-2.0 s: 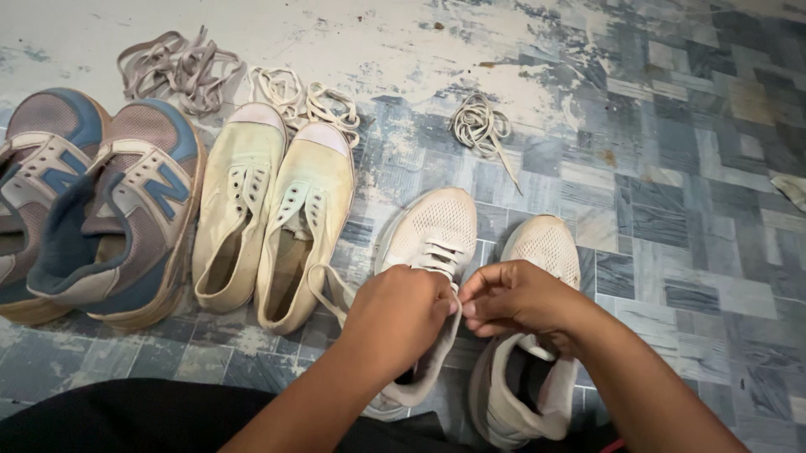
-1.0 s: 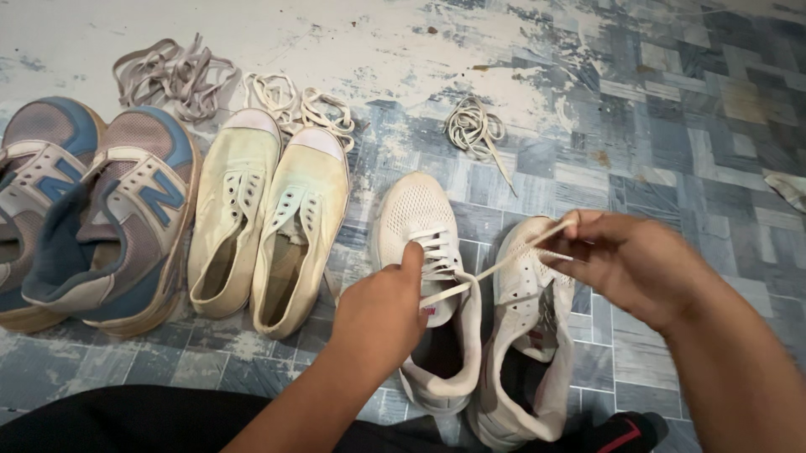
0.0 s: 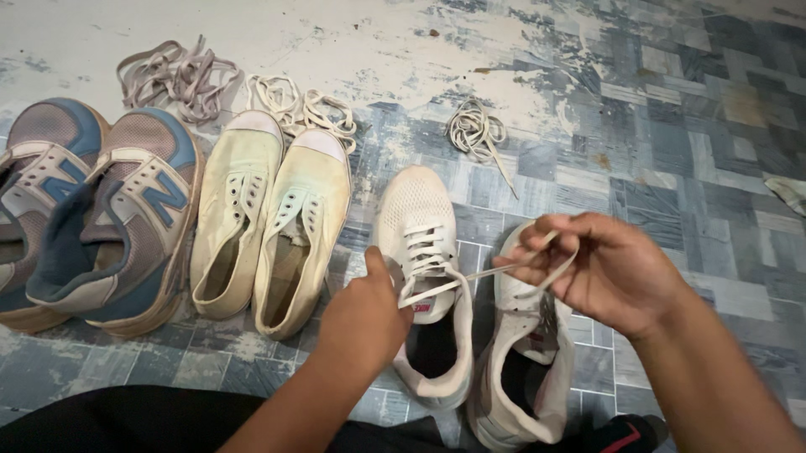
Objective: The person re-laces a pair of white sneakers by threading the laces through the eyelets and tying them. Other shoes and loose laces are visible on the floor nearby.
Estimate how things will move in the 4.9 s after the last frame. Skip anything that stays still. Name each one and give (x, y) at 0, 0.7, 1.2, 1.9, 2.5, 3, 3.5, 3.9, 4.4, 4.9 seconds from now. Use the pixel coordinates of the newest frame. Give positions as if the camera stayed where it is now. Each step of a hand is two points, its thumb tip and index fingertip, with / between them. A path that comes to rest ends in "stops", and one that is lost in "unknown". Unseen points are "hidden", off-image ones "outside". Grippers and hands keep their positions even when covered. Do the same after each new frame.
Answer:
white mesh sneaker: (424, 286) (445, 311) (424, 291) (421, 290) (428, 309) (429, 309) (425, 300) (430, 309) (394, 310) (391, 311)
white shoelace: (436, 271) (460, 293) (442, 262) (442, 269) (438, 275) (446, 288) (450, 287) (436, 309) (400, 301) (397, 292)
left hand: (409, 315)/(369, 253) (403, 339)/(396, 297) (375, 313)/(379, 282) (419, 280)/(408, 279) (418, 289)/(403, 304) (405, 326)/(422, 294) (422, 338)/(439, 317) (426, 392)/(424, 370) (389, 379)/(387, 361) (393, 356)/(390, 343)
right hand: (560, 217)/(580, 248) (505, 352)/(514, 291) (554, 261)/(539, 265) (448, 312)/(466, 283) (469, 304)/(457, 279) (457, 318)/(452, 317) (470, 326)/(455, 322) (456, 327)/(455, 334) (413, 345)/(411, 331) (411, 344)/(379, 293)

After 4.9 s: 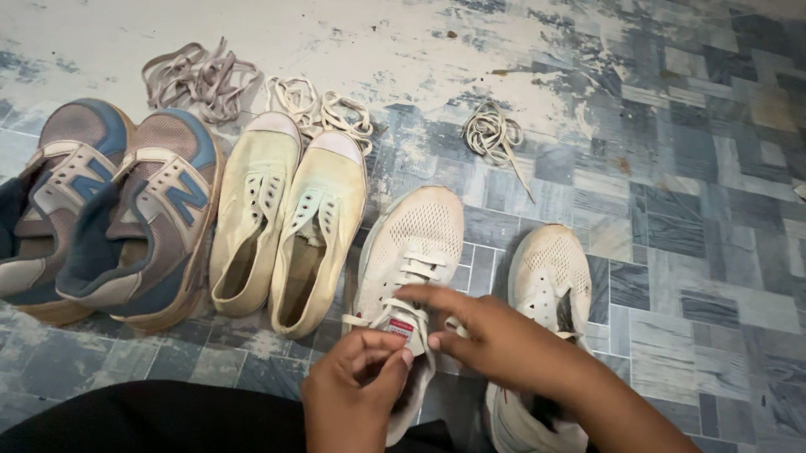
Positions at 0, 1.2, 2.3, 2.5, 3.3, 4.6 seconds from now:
white mesh sneaker: (403, 308) (398, 302) (410, 314) (420, 311) (429, 308) (429, 308)
white shoelace: (409, 289) (408, 300) (424, 297) (435, 288) (460, 276) (466, 272)
left hand: (405, 353)/(401, 341) (420, 376)/(430, 349) (396, 295)/(377, 314) (414, 269)/(398, 302) (473, 220)/(475, 240) (459, 237)/(484, 231)
right hand: (423, 341)/(391, 290) (437, 346)/(404, 269) (479, 320)/(495, 341) (473, 298)/(492, 322) (511, 232)/(506, 247) (478, 253)/(457, 267)

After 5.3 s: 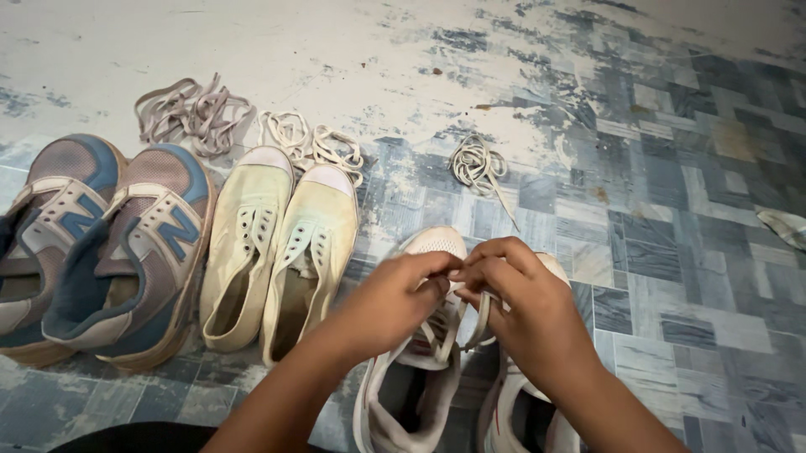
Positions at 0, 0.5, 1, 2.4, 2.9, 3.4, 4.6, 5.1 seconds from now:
white mesh sneaker: (416, 346) (416, 346) (416, 346) (416, 346) (416, 346) (416, 346) (428, 332) (433, 330)
white shoelace: (447, 317) (438, 300) (434, 324) (436, 328) (434, 321) (435, 311) (456, 285) (450, 294)
left hand: (444, 287)/(459, 286) (441, 251)/(455, 246) (329, 247)/(337, 241) (411, 341)/(383, 338) (390, 330)/(382, 337) (446, 272)/(456, 289) (442, 296)/(449, 273) (448, 306)/(444, 291)
right hand: (463, 295)/(469, 279) (485, 277)/(475, 264) (513, 338)/(546, 362) (459, 308)/(472, 335) (473, 267)/(467, 294) (466, 283)/(451, 279) (474, 269)/(465, 265) (463, 300)/(468, 293)

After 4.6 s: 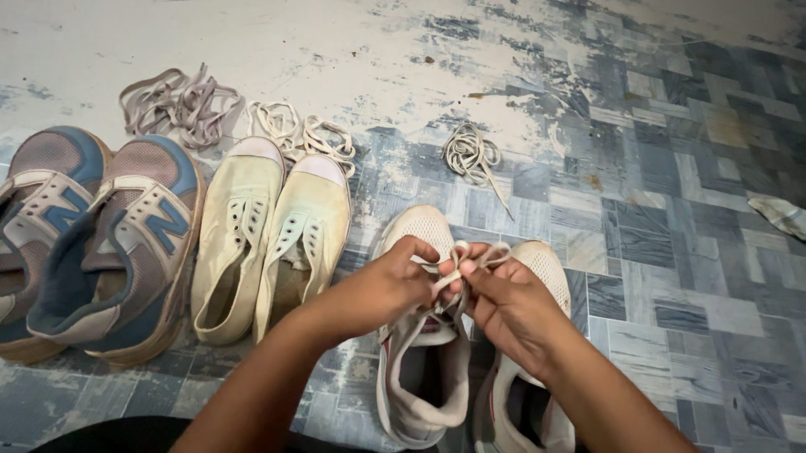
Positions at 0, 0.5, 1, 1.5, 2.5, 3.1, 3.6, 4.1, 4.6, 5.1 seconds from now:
white mesh sneaker: (421, 325) (426, 323) (426, 323) (426, 322) (428, 316) (425, 312) (426, 312) (407, 303) (389, 280) (387, 281)
white shoelace: (450, 277) (443, 287) (443, 292) (437, 281) (439, 296) (427, 299) (433, 291) (423, 283) (394, 259) (394, 259)
left hand: (435, 288)/(442, 265) (441, 298)/(437, 283) (440, 296)/(439, 275) (427, 259)/(436, 263) (374, 289)/(368, 297) (369, 299)/(363, 303) (381, 272)/(351, 260) (388, 330)/(379, 265) (371, 304)/(360, 244) (361, 296)/(350, 254)
right hand: (467, 261)/(458, 257) (457, 292)/(462, 285) (457, 308)/(443, 291) (454, 298)/(439, 281) (492, 303)/(508, 307) (497, 300)/(510, 306) (470, 347)/(475, 312) (438, 338)/(440, 306) (451, 335)/(437, 289) (497, 327)/(544, 264)

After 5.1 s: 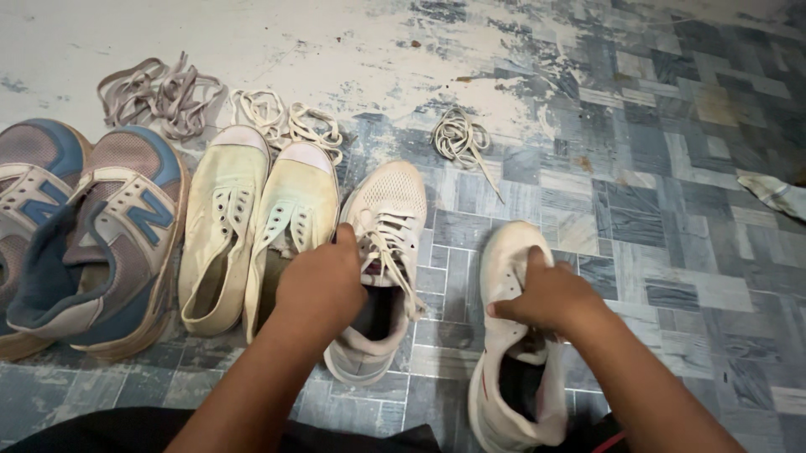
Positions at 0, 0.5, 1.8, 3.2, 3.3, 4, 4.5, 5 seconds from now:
white mesh sneaker: (518, 335) (449, 309) (453, 295) (446, 312) stops
white shoelace: (460, 137) (460, 137) (460, 137) (477, 203) (476, 204) (443, 235) (437, 248) (456, 287)
left hand: (353, 286)/(342, 244) (338, 280)/(332, 265) (447, 351)/(447, 305) (474, 298)/(469, 240) (476, 296)/(486, 248) (302, 166)/(326, 183) (211, 160)/(212, 147) (451, 290)/(431, 309)
right hand: (490, 314)/(537, 250) (450, 267)/(490, 232) (484, 245)/(491, 227) (475, 250)/(493, 216) (483, 259)/(473, 230) (471, 263)/(484, 287) (494, 255)/(497, 271) (447, 297)/(438, 314)

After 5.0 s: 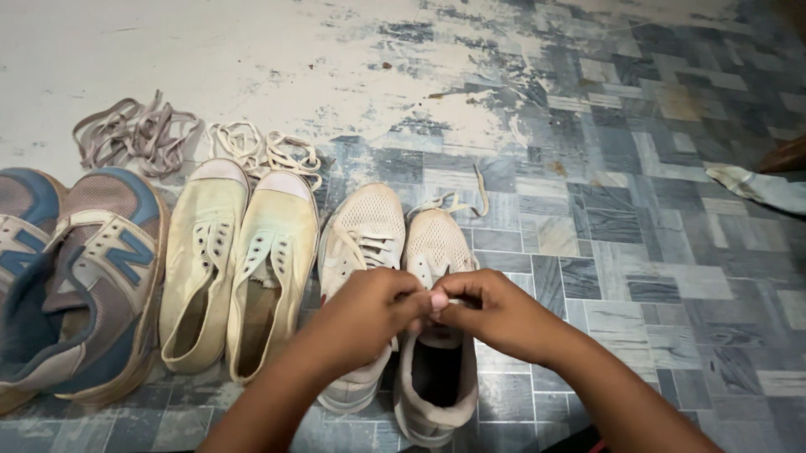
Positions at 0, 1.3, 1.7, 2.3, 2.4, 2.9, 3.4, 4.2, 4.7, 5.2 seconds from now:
white shoelace: (443, 298) (433, 291) (406, 242) (435, 284) (433, 285) (399, 230) (404, 231) (388, 226) (433, 267) (417, 270)
left hand: (439, 301)/(421, 322) (425, 292)/(410, 298) (302, 226)/(294, 236) (433, 299)/(434, 287) (433, 292)/(427, 286) (311, 223)/(302, 221) (337, 245)/(329, 208) (272, 211)/(275, 219) (416, 277)/(423, 244) (382, 272)/(376, 264)
right hand: (436, 309)/(428, 326) (439, 294)/(433, 309) (483, 259)/(477, 273) (450, 286)/(443, 301) (448, 288)/(444, 304) (488, 255)/(489, 258) (456, 261)/(455, 271) (489, 250)/(489, 251) (446, 280)/(444, 298) (458, 278)/(466, 311)

